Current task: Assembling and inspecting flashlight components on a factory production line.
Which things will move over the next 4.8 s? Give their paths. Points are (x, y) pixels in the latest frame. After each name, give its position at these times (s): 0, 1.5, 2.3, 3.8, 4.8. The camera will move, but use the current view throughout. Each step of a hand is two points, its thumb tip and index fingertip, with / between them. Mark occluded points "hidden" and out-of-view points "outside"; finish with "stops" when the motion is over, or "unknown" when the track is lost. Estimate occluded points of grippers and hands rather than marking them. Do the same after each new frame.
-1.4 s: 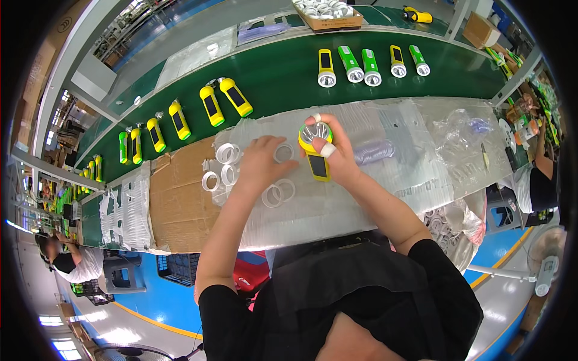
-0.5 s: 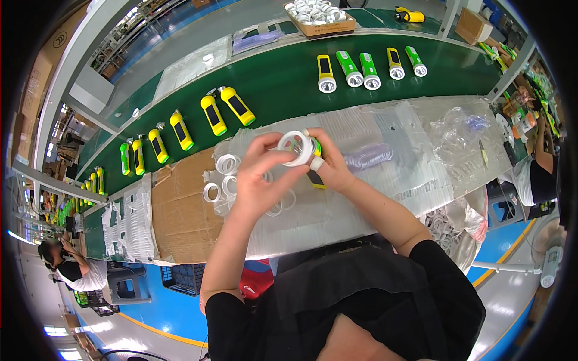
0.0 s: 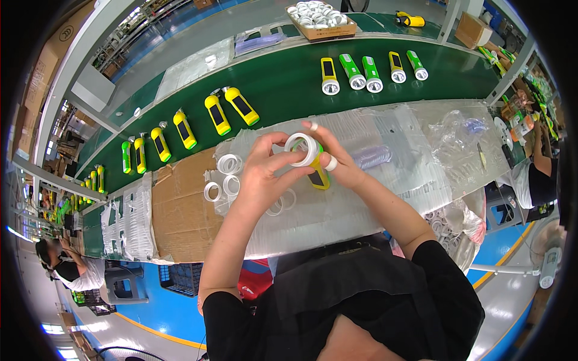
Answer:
yellow and green solar flashlight: (315, 169) (306, 172) (302, 176) (292, 181) (269, 183)
white plastic ring: (301, 149) (312, 142) (306, 145) (295, 145) (257, 173)
left hand: (307, 172)/(304, 153) (328, 157)/(312, 141) (321, 160)/(305, 142) (313, 161)/(296, 143) (295, 178)/(255, 131)
right hand: (313, 156)/(305, 125) (314, 151)/(320, 124) (306, 153)/(322, 125) (297, 156)/(311, 127) (280, 195)/(279, 170)

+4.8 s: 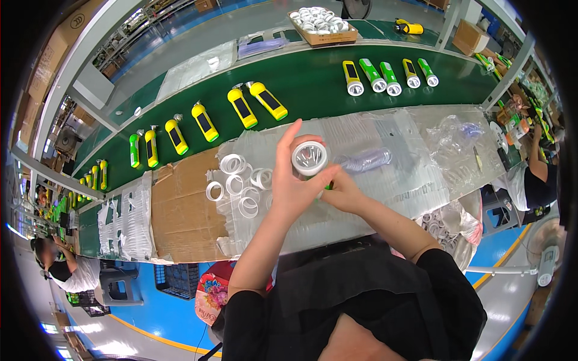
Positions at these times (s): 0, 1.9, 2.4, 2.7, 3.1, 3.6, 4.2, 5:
yellow and green solar flashlight: (317, 169) (295, 120) (325, 80) (340, 84) stops
yellow and green solar flashlight: (269, 100) (269, 100) (273, 107) (313, 125) (332, 197) (320, 231) (352, 220) (323, 227)
white plastic ring: (309, 157) (292, 107) (321, 92) (339, 96) stops
clear plastic lens: hidden hidden hidden hidden hidden hidden (326, 170) (314, 204)
left hand: (334, 167)/(300, 120) (322, 146)/(306, 122) (296, 121)/(286, 111) (324, 161)/(323, 141) (303, 161)/(303, 150) (302, 200)/(316, 197) (329, 177)/(322, 150) (309, 210)/(318, 191)
right hand: (310, 188)/(309, 164) (296, 165)/(289, 144) (341, 88)/(323, 82) (321, 116)/(320, 118) (337, 177)/(318, 169) (308, 215)/(300, 205) (359, 188)/(345, 180) (313, 208)/(305, 198)

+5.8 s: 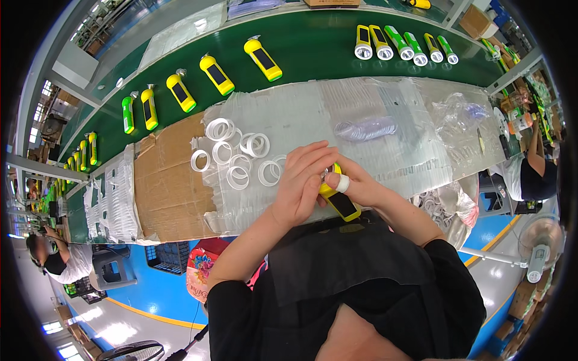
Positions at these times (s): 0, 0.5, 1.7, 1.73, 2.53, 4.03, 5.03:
yellow and green solar flashlight: (340, 195) (330, 146) (335, 161) (334, 162) (329, 162) (330, 165) (327, 103)
white plastic ring: (269, 173) hidden (331, 129) (332, 128) (331, 123) (339, 121) (337, 86)
clear plastic lens: (326, 170) (330, 118) (330, 129) (330, 128) hidden hidden hidden
left hand: (319, 176)/(334, 154) (281, 178)/(278, 143) (334, 162)/(335, 128) (336, 160)/(334, 127) (340, 145)/(329, 121) (345, 140)/(333, 119) (333, 137)/(328, 109)
right hand: (325, 176)/(310, 166) (330, 123)/(316, 106) (340, 147)/(342, 117) (341, 146)/(341, 115) (331, 133)/(344, 109) (331, 139)/(343, 108) (339, 89)/(332, 80)

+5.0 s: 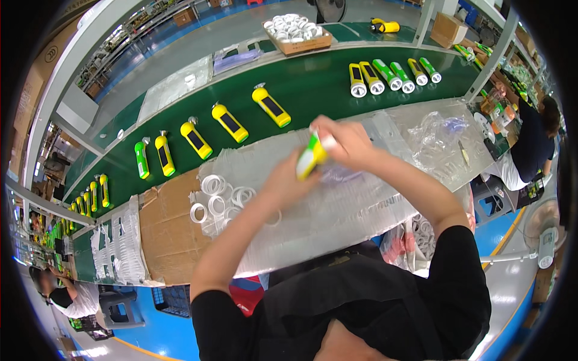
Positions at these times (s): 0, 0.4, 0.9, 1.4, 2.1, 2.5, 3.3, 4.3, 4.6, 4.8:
yellow and green solar flashlight: (311, 156) (319, 77) (335, 78) stops
yellow and green solar flashlight: (272, 106) (271, 103) (310, 154) (299, 246) (341, 230) (336, 232) (285, 244) (277, 215) (279, 218) (282, 221)
white plastic ring: (320, 137) (337, 80) (347, 89) stops
white plastic ring: (272, 217) (272, 217) (272, 217) (272, 217) (272, 217) (272, 217) (272, 217) (264, 189) (273, 190) (287, 187)
clear plastic lens: hidden hidden hidden hidden (309, 176) (307, 178) (287, 214) (277, 190) (278, 191) (289, 187)
left hand: (323, 181)/(317, 157) (294, 119)/(284, 103) (316, 191)/(319, 171) (273, 193)/(296, 192) (312, 179)/(302, 161) (310, 190)/(305, 164) (281, 221)/(284, 199) (276, 209)/(270, 188) (282, 211)/(277, 187) (296, 210)/(287, 184)
right hand: (322, 140)/(316, 132) (331, 81)/(340, 75) (305, 129)/(298, 136) (295, 231)/(287, 224) (345, 195)/(330, 185) (337, 199)/(322, 192) (287, 214)/(278, 200) (274, 198)/(265, 176) (284, 196)/(280, 166) (302, 198)/(295, 175)

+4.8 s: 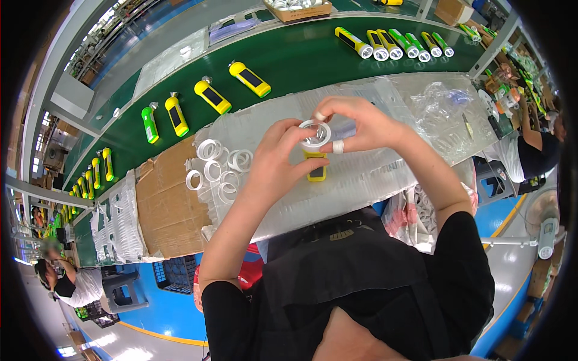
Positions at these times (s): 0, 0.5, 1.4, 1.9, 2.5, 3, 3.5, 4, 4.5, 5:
yellow and green solar flashlight: (316, 161) (315, 163) (309, 152) (295, 69) (338, 40) stops
yellow and green solar flashlight: (249, 79) (249, 79) (249, 79) (249, 79) (301, 98) (307, 197) (328, 185) (344, 182) (306, 198) (280, 200)
white plastic ring: (314, 134) (314, 130) (320, 131) (314, 62) (345, 50) stops
clear plastic lens: hidden hidden hidden hidden hidden hidden hidden (307, 135) (292, 173) (263, 180)
left hand: (321, 159)/(313, 131) (326, 150)/(313, 128) (318, 169)/(296, 105) (297, 94)/(283, 65) (316, 134)/(313, 109) (274, 142)/(294, 135) (308, 148)/(306, 123) (310, 145)/(309, 121) (286, 177)/(296, 156) (254, 187)/(264, 160)
right hand: (328, 146)/(322, 122) (324, 138)/(327, 121) (315, 147)/(315, 116) (309, 63)/(311, 60) (295, 71)/(292, 84) (298, 182)/(281, 176) (326, 153)/(314, 143) (343, 150)/(327, 145) (288, 178)/(278, 169) (269, 191)/(256, 171)

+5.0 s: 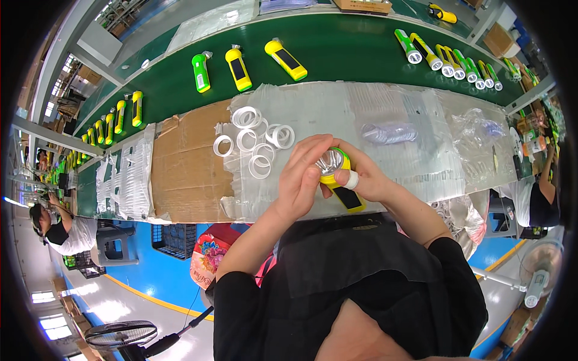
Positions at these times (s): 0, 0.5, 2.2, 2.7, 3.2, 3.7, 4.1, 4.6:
yellow and green solar flashlight: (342, 185) (352, 184) (336, 146) (338, 154) (345, 157) (350, 158) stops
white plastic ring: (223, 145) (223, 145) (229, 151) (317, 127) (335, 132) (354, 129) (354, 127) (360, 126)
clear plastic lens: (329, 161) (338, 161) (332, 126) (335, 131) (341, 134) (355, 129) (356, 127) hidden
left hand: (319, 166)/(332, 141) (324, 159)/(338, 135) (233, 151)/(221, 132) (326, 147)/(319, 130) (338, 157)/(340, 130) (364, 151)/(354, 127) (362, 145)/(351, 122) (369, 146)/(362, 125)
right hand: (333, 173)/(316, 150) (331, 172)/(329, 150) (325, 133)/(320, 117) (326, 141)/(321, 121) (347, 141)/(346, 107) (371, 146)/(363, 125) (357, 148)/(361, 118) (357, 134)/(375, 112)

